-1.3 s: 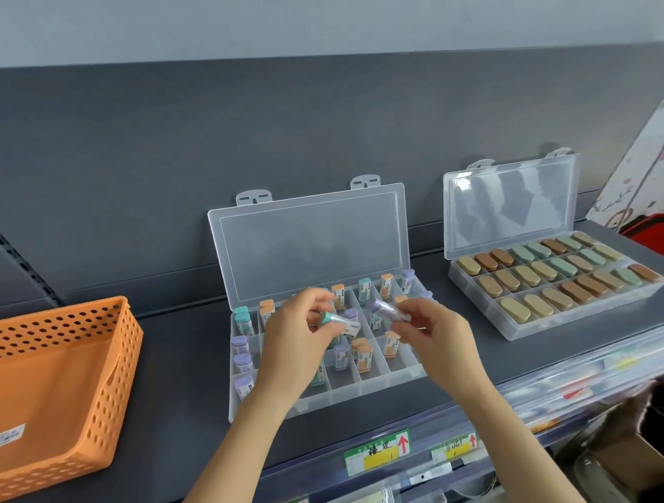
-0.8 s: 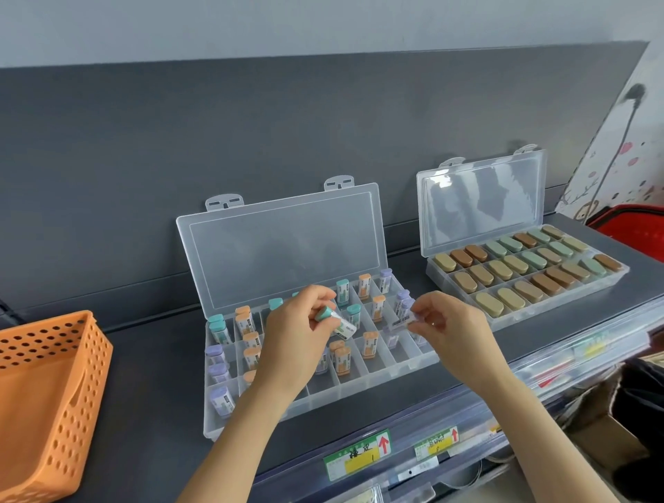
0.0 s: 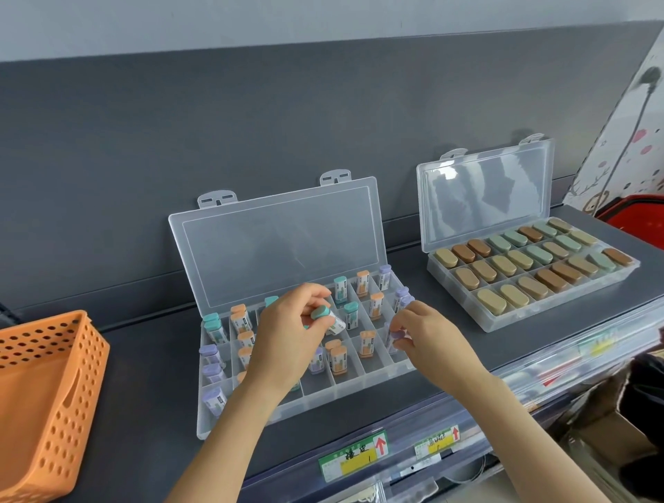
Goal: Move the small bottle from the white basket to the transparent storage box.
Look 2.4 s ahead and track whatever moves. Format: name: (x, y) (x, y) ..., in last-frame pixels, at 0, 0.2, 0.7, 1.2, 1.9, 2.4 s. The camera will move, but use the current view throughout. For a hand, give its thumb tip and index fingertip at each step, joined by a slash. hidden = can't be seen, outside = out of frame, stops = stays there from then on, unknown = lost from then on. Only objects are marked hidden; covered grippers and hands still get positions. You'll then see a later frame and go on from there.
left hand: (332, 315)/(330, 292) (329, 315)/(328, 293) (355, 306)/(363, 291) (354, 311)/(358, 293) (358, 317)/(354, 288) (328, 322)/(315, 279)
right hand: (391, 333)/(383, 322) (390, 332)/(387, 310) (390, 302)/(386, 283) (385, 309)/(385, 288) (383, 317)/(385, 287) (339, 306)/(357, 302)

